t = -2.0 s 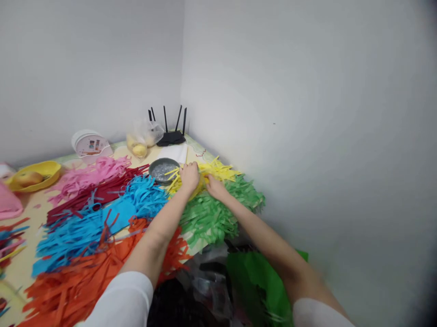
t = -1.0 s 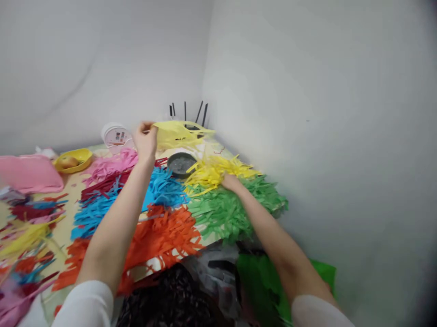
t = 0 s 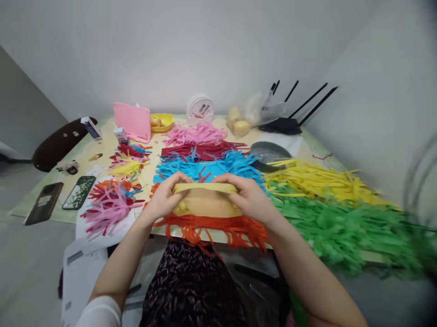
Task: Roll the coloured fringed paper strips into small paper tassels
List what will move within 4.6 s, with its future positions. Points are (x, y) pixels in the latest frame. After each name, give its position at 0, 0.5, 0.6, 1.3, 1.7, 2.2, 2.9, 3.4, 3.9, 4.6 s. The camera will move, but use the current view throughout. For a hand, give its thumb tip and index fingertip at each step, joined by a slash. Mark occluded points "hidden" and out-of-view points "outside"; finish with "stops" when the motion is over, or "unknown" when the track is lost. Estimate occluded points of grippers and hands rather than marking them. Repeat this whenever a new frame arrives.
yellow fringed paper strip: (205, 193) (204, 198) (202, 199) (210, 209) (212, 209) (210, 204) (210, 201) (213, 205) (210, 204) (213, 207)
left hand: (182, 193)/(190, 187) (182, 211)/(197, 203) (186, 212)/(200, 195) (199, 207)/(189, 209) (200, 206)/(192, 210) (194, 202)/(194, 201) (196, 202)/(190, 204) (198, 204)/(194, 204) (195, 204)/(192, 207) (198, 207)/(204, 206)
right hand: (232, 197)/(211, 188) (235, 199)/(216, 205) (236, 199)/(215, 206) (219, 208)/(228, 213) (222, 208)/(235, 213) (225, 203)/(224, 203) (229, 201)/(226, 206) (228, 205)/(228, 205) (232, 209)/(225, 213) (228, 209)/(223, 205)

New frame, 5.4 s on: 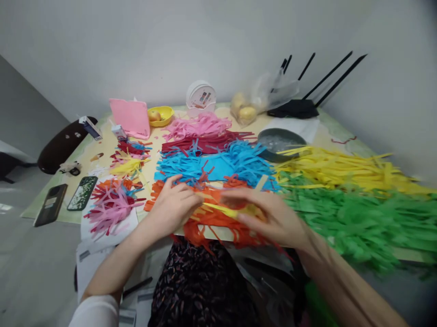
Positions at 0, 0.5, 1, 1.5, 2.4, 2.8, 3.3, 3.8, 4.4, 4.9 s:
yellow fringed paper strip: (217, 208) (212, 203) (227, 170) (209, 188) (180, 208) (173, 215) (182, 224) (183, 225) (117, 234) (102, 217)
left hand: (202, 204)/(207, 206) (200, 199)/(211, 197) (206, 174)/(208, 169) (193, 179)/(191, 174) (185, 189)/(187, 190) (178, 201)/(181, 200) (192, 206)/(194, 206) (196, 209)/(196, 206) (107, 222)/(110, 219) (129, 212)/(132, 208)
right hand: (231, 212)/(216, 203) (211, 207)/(209, 208) (221, 174)/(214, 167) (264, 138)/(268, 134) (228, 164)/(232, 162) (182, 201)/(187, 200) (194, 205)/(196, 204) (197, 204)/(200, 209) (181, 217)/(178, 214) (224, 214)/(219, 212)

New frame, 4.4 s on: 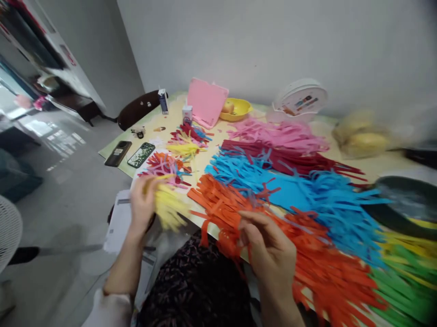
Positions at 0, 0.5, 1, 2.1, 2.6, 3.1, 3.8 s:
yellow fringed paper strip: (167, 200) (152, 177) hidden (160, 179) stops
green fringed paper strip: hidden hidden hidden hidden (357, 222) (278, 207) (315, 211)
left hand: (162, 184)/(164, 183) (174, 184)/(176, 182) unknown
right hand: (240, 221)/(236, 215) (295, 245)/(285, 239) unknown

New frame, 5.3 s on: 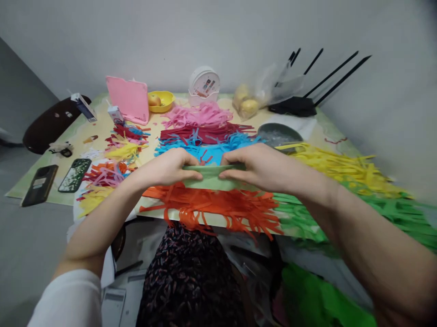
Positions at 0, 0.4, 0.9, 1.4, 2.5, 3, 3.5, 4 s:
green fringed paper strip: (210, 177) (213, 179) (214, 179) (214, 176) (212, 183) (213, 180) (211, 182) (219, 184)
left hand: (203, 180)/(190, 180) (202, 181)/(186, 186) (192, 175)/(199, 174) (197, 177)/(186, 182) (196, 181)/(193, 184) (199, 181)/(200, 179) (192, 186)/(198, 191) (200, 179)/(205, 180)
right hand: (219, 176)/(230, 180) (225, 182)/(236, 182) (233, 175)/(227, 177) (231, 177)/(231, 179) (231, 186)/(225, 189) (228, 183)/(224, 181) (233, 182)/(223, 187) (225, 190)/(210, 178)

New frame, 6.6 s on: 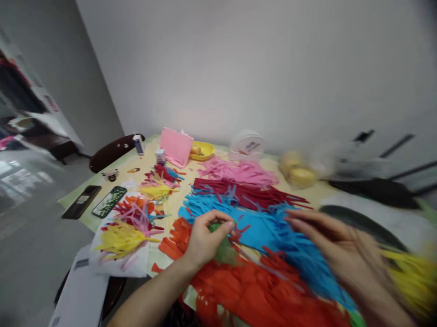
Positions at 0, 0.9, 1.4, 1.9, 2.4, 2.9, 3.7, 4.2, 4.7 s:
green fringed paper strip: (224, 243) (218, 283) (225, 297) (229, 294) (225, 286) (142, 192) (152, 187) (156, 183) (156, 183)
left hand: (235, 224)/(233, 227) (231, 269)/(232, 275) (239, 274)/(234, 272) (237, 268)/(237, 263) (236, 266)/(232, 260) (147, 176)/(151, 173) (173, 184)/(170, 183) (336, 240)/(321, 232) outside
right hand: (291, 226)/(288, 220) (237, 271)/(235, 273) (241, 265)/(237, 268) (244, 267)/(242, 268) (253, 263)/(249, 266) (250, 274)/(247, 262) outside unknown

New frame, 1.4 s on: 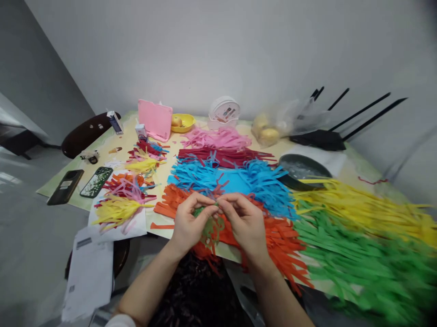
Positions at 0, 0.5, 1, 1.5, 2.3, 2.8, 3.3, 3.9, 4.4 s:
green fringed paper strip: (209, 223) (212, 221) (209, 215) (127, 168) (136, 164) (139, 159) stops
left hand: (218, 206)/(215, 207) (216, 204)/(217, 201) (216, 202)/(213, 201) (128, 151)/(132, 149) (157, 158)/(154, 158) (284, 170)/(275, 169) outside outside/(434, 276) outside
right hand: (219, 200)/(216, 204) (222, 201)/(220, 204) (228, 195)/(225, 200) (226, 207)/(224, 201) (301, 230)/(297, 224) outside outside outside outside

